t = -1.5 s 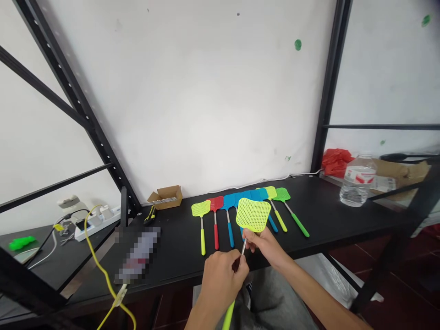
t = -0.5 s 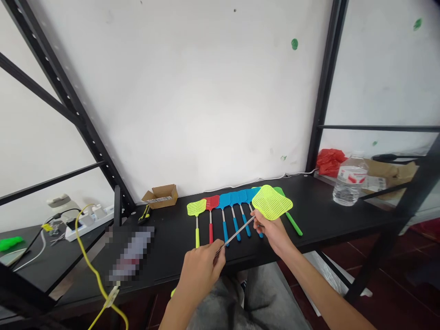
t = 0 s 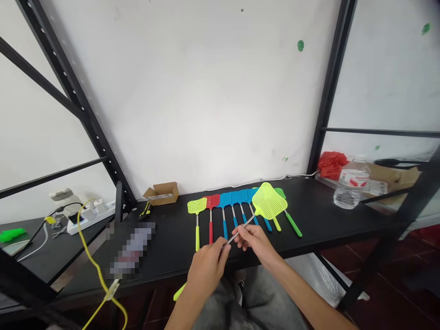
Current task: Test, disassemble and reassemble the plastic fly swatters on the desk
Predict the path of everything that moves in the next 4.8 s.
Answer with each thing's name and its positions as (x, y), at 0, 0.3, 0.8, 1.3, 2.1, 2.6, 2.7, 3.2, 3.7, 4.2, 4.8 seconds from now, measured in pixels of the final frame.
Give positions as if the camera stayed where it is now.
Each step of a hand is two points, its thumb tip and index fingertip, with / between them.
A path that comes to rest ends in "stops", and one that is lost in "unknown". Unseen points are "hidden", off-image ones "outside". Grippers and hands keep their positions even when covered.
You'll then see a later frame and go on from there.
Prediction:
yellow fly swatter: (234, 237) (235, 237) (235, 236) (242, 229) (238, 224) (238, 226) (236, 229) (237, 233) (238, 230) (238, 228) (240, 223)
left hand: (227, 247)/(228, 253) (228, 245)/(226, 256) (228, 246)/(225, 256) (222, 246)/(220, 255) (210, 242)/(208, 250) (217, 245)/(217, 247) (219, 245)/(220, 247) (222, 247)/(227, 248) (223, 244)/(227, 246) (220, 243)/(224, 249) (211, 243)/(215, 235)
right hand: (239, 226)/(232, 236) (242, 223)/(237, 233) (246, 218)/(242, 227) (261, 208)/(256, 215) (267, 204)/(262, 210) (255, 212)/(249, 218) (251, 215)/(245, 221) (238, 226)/(232, 234) (243, 220)/(238, 229) (246, 217)/(241, 225) (260, 207)/(254, 214)

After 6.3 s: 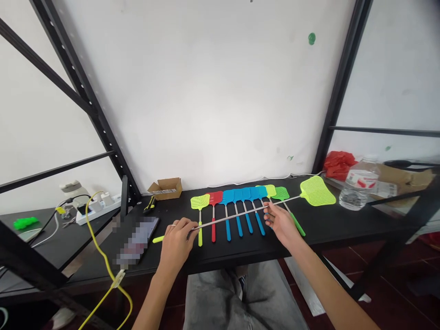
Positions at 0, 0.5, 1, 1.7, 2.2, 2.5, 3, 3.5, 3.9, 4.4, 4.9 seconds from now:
yellow fly swatter: (246, 213) (253, 213) (257, 211) (251, 228) (254, 229) (246, 223) (230, 218) (203, 218) (204, 212) (217, 193) (219, 195)
left hand: (197, 228)/(198, 228) (203, 228)/(205, 224) (197, 218)/(202, 233) (193, 221)/(187, 244) (176, 221)/(168, 239) (164, 221)/(157, 240) (154, 221)/(148, 238) (138, 222)/(134, 241) (147, 219)/(149, 232) (169, 199)/(175, 206) (183, 197)/(187, 206)
right hand: (269, 203)/(265, 205) (262, 205)/(255, 211) (265, 205)/(257, 209) (248, 218)/(246, 242) (250, 220)/(254, 244) (261, 214)/(267, 236) (268, 204)/(270, 222) (270, 202)/(265, 204) (267, 204)/(263, 198) (258, 181)/(257, 184) (252, 185)/(249, 187)

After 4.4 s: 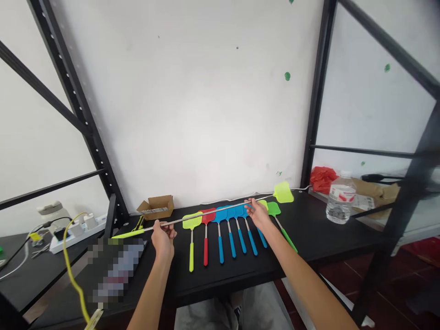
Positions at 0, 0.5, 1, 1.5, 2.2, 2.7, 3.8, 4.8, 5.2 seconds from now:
yellow fly swatter: (210, 212) (211, 214) (210, 213) (209, 215) (204, 220) (204, 218) (217, 214) (223, 216) (221, 215)
left hand: (160, 219)/(165, 227) (175, 216)/(178, 227) (173, 216)/(178, 224) (166, 222)/(173, 221) (162, 223)/(169, 229) (170, 222)/(176, 231) (167, 221)/(174, 231) (176, 222)/(180, 235) (182, 221)/(187, 237)
right hand: (250, 198)/(249, 201) (244, 202)/(242, 204) (246, 201)/(243, 202) (252, 199)/(248, 200) (278, 198)/(266, 199) (269, 197)/(260, 196) (269, 197)/(257, 201) (269, 200)/(257, 203) (256, 201)/(246, 205)

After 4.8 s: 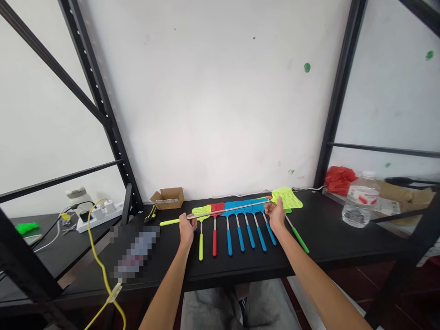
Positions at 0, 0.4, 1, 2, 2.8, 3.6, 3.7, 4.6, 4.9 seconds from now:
yellow fly swatter: (232, 209) (230, 208) (236, 208) (237, 208) (233, 209) (221, 207) (224, 207) (185, 229) (187, 232)
left hand: (186, 212)/(191, 224) (193, 211)/(197, 227) (181, 211)/(188, 221) (200, 214)/(195, 228) (198, 215)/(192, 227) (198, 213)/(194, 228) (201, 213)/(197, 228) (182, 242)/(183, 231) (192, 244)/(189, 236)
right hand: (280, 196)/(267, 199) (267, 197)/(256, 200) (270, 196)/(262, 200) (263, 198)/(258, 199) (272, 196)/(270, 193) (246, 196)/(242, 191) (245, 197)/(243, 192) (254, 215)/(248, 213) (284, 215)/(281, 212)

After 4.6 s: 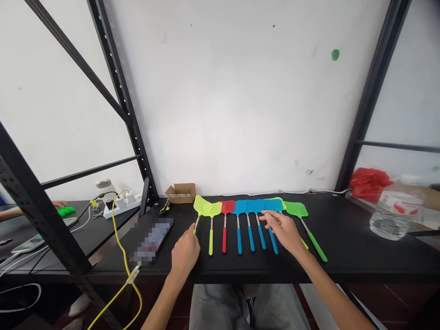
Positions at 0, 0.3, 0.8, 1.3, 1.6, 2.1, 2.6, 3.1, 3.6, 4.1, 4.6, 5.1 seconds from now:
yellow fly swatter: (197, 223) (198, 227) (197, 226) (197, 227) (195, 226) (197, 225) (198, 225) (197, 226) (184, 228) (180, 228) stops
yellow fly swatter: (212, 226) (212, 226) (212, 226) (211, 227) (209, 225) (210, 225) (210, 224) (203, 224) (188, 226) stops
red fly swatter: (225, 225) (225, 225) (225, 225) (225, 225) (225, 225) (225, 225) (222, 225) (209, 221) (193, 221) (189, 227) stops
blue fly swatter: (239, 225) (239, 225) (239, 225) (239, 225) (239, 225) (239, 225) (225, 225) (213, 221) (196, 221) (194, 227) stops
blue fly swatter: (249, 225) (249, 225) (249, 225) (249, 225) (249, 225) (249, 225) (227, 225) (216, 221) (199, 220) (197, 226) stops
blue fly swatter: (259, 224) (259, 224) (259, 224) (259, 224) (259, 224) (259, 224) (230, 224) (218, 221) (203, 220) (201, 224) stops
blue fly swatter: (270, 229) (270, 229) (270, 229) (270, 229) (270, 229) (270, 229) (231, 226) (219, 222) (205, 221) (206, 226) stops
blue fly swatter: (278, 207) (278, 207) (278, 207) (269, 224) (270, 222) (274, 222) (235, 224) (222, 221) (208, 220) (209, 224) stops
yellow fly swatter: (283, 211) (283, 211) (283, 211) (276, 224) (276, 223) (279, 223) (238, 224) (225, 226) (211, 223) stops
green fly swatter head: (296, 209) (296, 209) (296, 209) (285, 208) (283, 208) (285, 208) (244, 209) (240, 210) (268, 197) (259, 190) (248, 190) (257, 191)
green handle grip: (318, 247) (318, 247) (318, 247) (297, 255) (295, 252) (299, 252) (253, 256) (259, 252) (254, 243) (250, 227) (244, 228) (230, 223)
telescopic metal rod: (305, 225) hidden hidden hidden hidden (289, 220) (244, 222) (247, 224) (261, 216) (254, 207) (246, 207) (273, 233)
left hand: (193, 236)/(195, 225) (203, 238)/(200, 230) (216, 241)/(213, 228) (214, 242)/(212, 229) (212, 243)/(211, 229) (214, 242)/(211, 229) (216, 242)/(213, 229) (226, 245)/(225, 230) (214, 243)/(218, 232) (255, 229)/(252, 248) (245, 221)/(245, 238) (233, 230)/(230, 226)
right hand: (267, 215)/(261, 212) (300, 217)/(297, 215) (298, 234)/(297, 223) (283, 233)/(281, 222) (284, 230)/(282, 221) (290, 231)/(285, 223) (247, 235)/(240, 225) (250, 233)/(250, 233) (258, 218)/(257, 227) (253, 207)/(252, 215) (244, 201)/(244, 210) (264, 211)/(262, 208)

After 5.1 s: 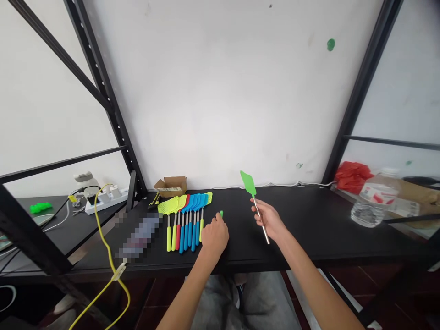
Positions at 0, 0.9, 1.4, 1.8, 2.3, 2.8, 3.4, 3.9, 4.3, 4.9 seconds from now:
yellow fly swatter: (202, 216) (202, 216) (202, 216) (202, 216) (202, 216) (202, 216) (202, 216) (202, 216) (206, 210) (240, 188)
green fly swatter head: (248, 183) (275, 192) (296, 188) (290, 194) (306, 186) (270, 180) (267, 212) stops
telescopic metal rod: (263, 225) (296, 246) (318, 243) (319, 246) (319, 247) (314, 260) (286, 243) (245, 205) (246, 205) (254, 210)
yellow handle grip: (201, 229) (201, 229) (201, 229) (201, 229) (201, 229) (201, 229) (201, 229) (212, 222) (221, 216) (239, 204)
left hand: (223, 223)/(221, 219) (270, 193)/(275, 206) (291, 195)/(297, 208) (286, 200)/(290, 213) (295, 189)/(301, 200) (271, 187)/(277, 197) (242, 223)/(238, 220) (212, 222)/(205, 219) (206, 220)/(203, 226) (239, 201)/(242, 214)
right hand: (255, 203)/(253, 200) (280, 208)/(281, 218) (302, 207)/(300, 216) (295, 209)/(293, 215) (307, 205)/(310, 218) (297, 213)/(295, 224) (268, 207)/(265, 208) (246, 208)/(243, 201) (246, 205)/(243, 202) (237, 188)/(237, 195)

